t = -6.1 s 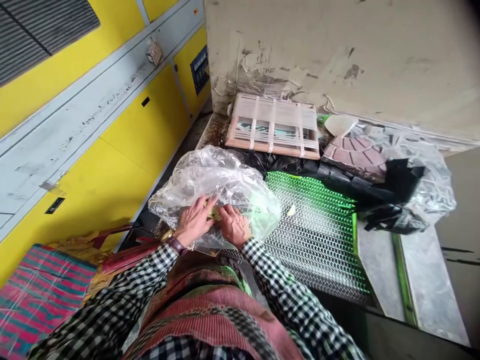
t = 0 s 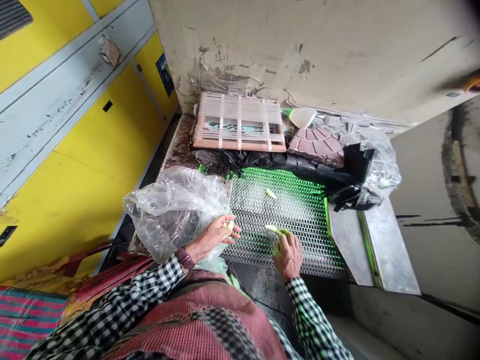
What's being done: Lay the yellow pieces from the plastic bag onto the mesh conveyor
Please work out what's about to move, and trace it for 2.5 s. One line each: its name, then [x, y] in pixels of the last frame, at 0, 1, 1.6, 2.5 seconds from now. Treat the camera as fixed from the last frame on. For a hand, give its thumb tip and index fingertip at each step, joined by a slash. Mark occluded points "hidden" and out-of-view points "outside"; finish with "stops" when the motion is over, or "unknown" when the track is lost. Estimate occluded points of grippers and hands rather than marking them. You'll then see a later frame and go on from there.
clear plastic bag: [176, 212] [176, 212] [176, 212] [201, 222]
small yellow piece: [272, 229] [275, 184] hidden hidden
small yellow piece: [229, 226] [282, 211] [282, 211] hidden
small yellow piece: hidden [247, 222] [276, 212] [276, 212]
left hand: [237, 226]/[237, 220] [248, 223]/[249, 214] [244, 231]/[250, 216] [175, 206]/[168, 205]
right hand: [279, 239]/[274, 232] [242, 232]/[241, 232] [259, 229]/[255, 229] [254, 200]/[248, 192]

